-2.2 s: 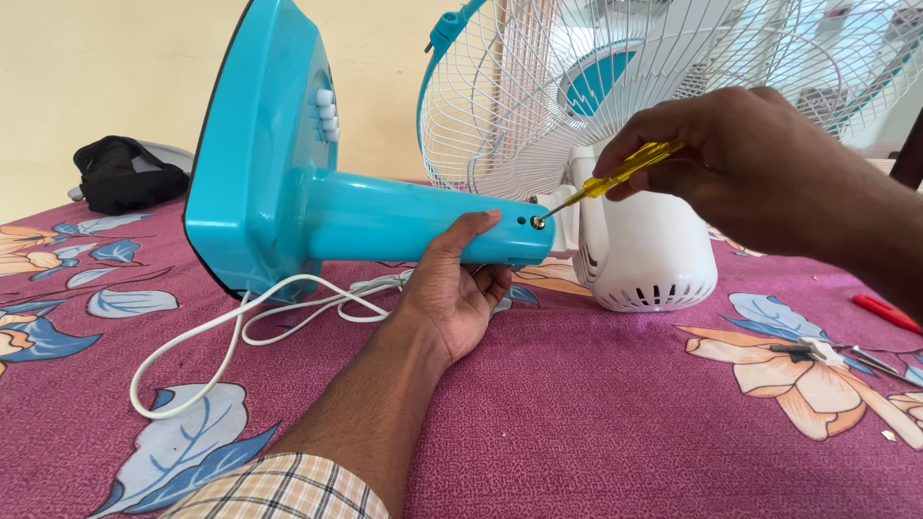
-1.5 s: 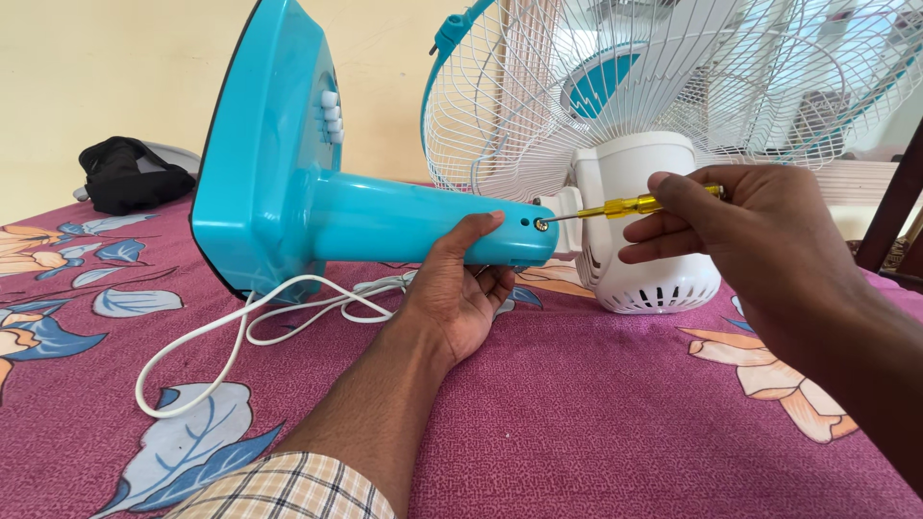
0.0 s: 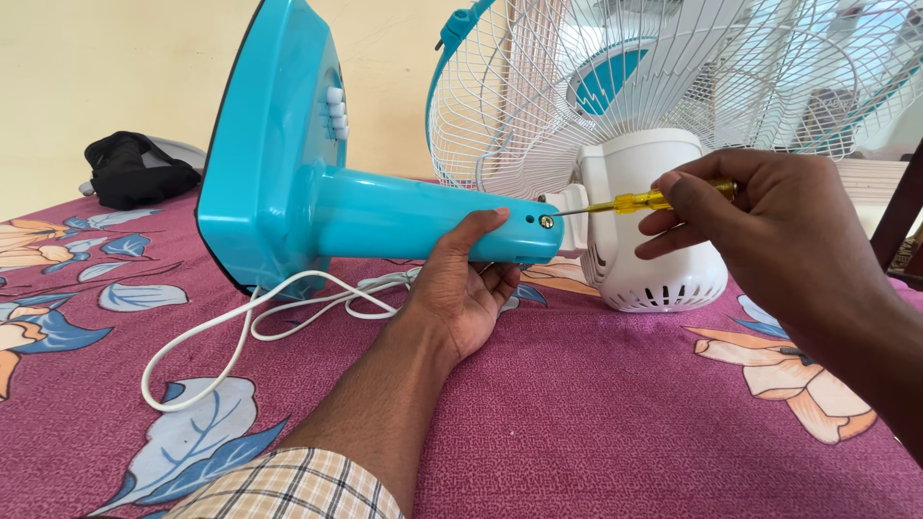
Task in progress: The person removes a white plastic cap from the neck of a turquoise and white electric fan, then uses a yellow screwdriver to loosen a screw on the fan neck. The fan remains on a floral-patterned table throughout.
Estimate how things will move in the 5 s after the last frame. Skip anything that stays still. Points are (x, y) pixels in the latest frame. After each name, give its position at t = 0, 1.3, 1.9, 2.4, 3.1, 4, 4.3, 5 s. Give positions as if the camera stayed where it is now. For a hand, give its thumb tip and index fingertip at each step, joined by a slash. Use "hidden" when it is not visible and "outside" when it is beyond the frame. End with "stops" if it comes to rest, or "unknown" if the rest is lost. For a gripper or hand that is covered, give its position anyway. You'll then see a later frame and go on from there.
yellow screwdriver: (640, 200) (623, 182) (654, 190) (634, 199) (636, 179) (633, 201) (637, 198) (630, 191)
right hand: (674, 188)/(664, 191) (656, 180)/(632, 179) (684, 161)/(674, 193) (656, 178)/(657, 217) (660, 183)/(636, 166) (655, 180)/(652, 195) (658, 176)/(657, 195) (644, 168)/(651, 181)

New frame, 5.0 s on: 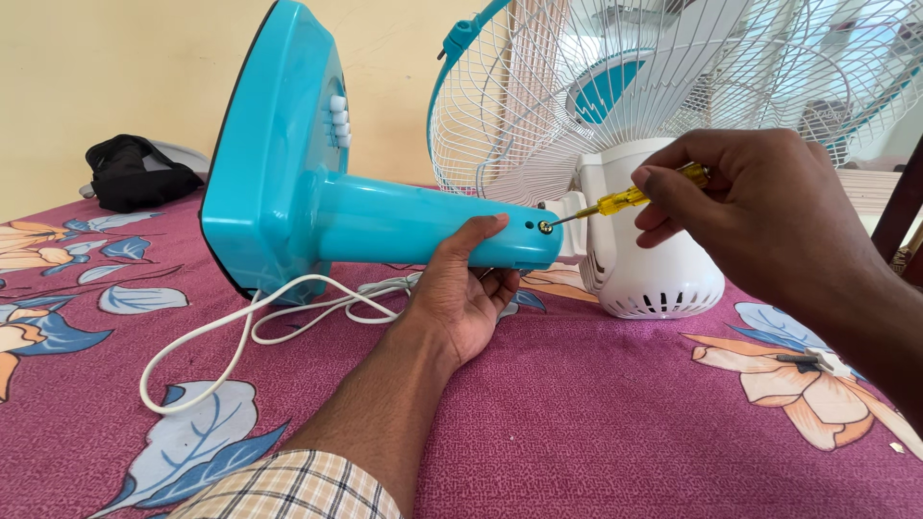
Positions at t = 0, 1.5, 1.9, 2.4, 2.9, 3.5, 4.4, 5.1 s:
yellow screwdriver: (629, 198) (633, 199) (617, 191) (645, 197) (633, 202) (643, 194) (631, 347) (634, 364)
right hand: (643, 175)/(649, 188) (650, 179)/(656, 191) (645, 194)/(625, 189) (670, 168)/(668, 203) (658, 183)/(659, 207) (664, 206)/(643, 188) (656, 347)/(642, 340) (609, 220)/(597, 214)

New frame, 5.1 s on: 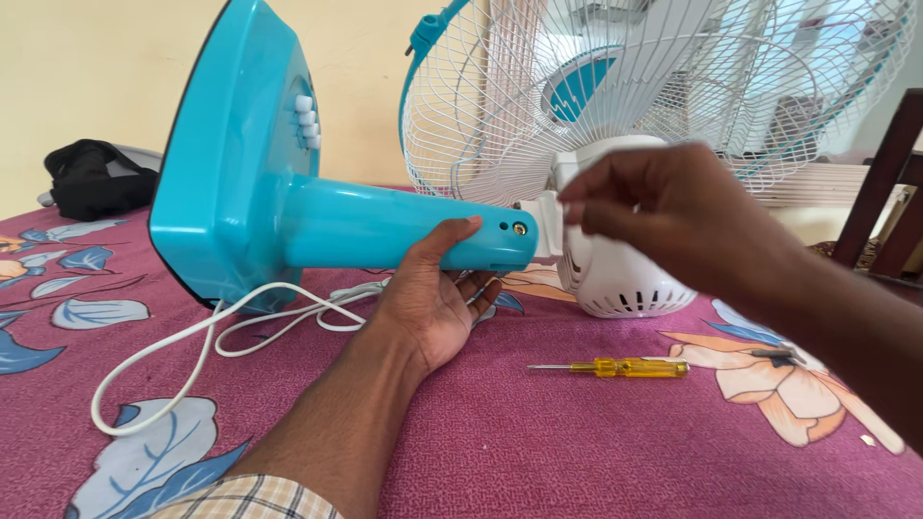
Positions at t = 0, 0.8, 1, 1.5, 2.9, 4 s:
right hand: (581, 221)/(570, 215) (533, 241)/(525, 210) (533, 249)/(523, 223) (520, 248)/(538, 235) (523, 244)/(539, 217) (527, 250)/(534, 223)

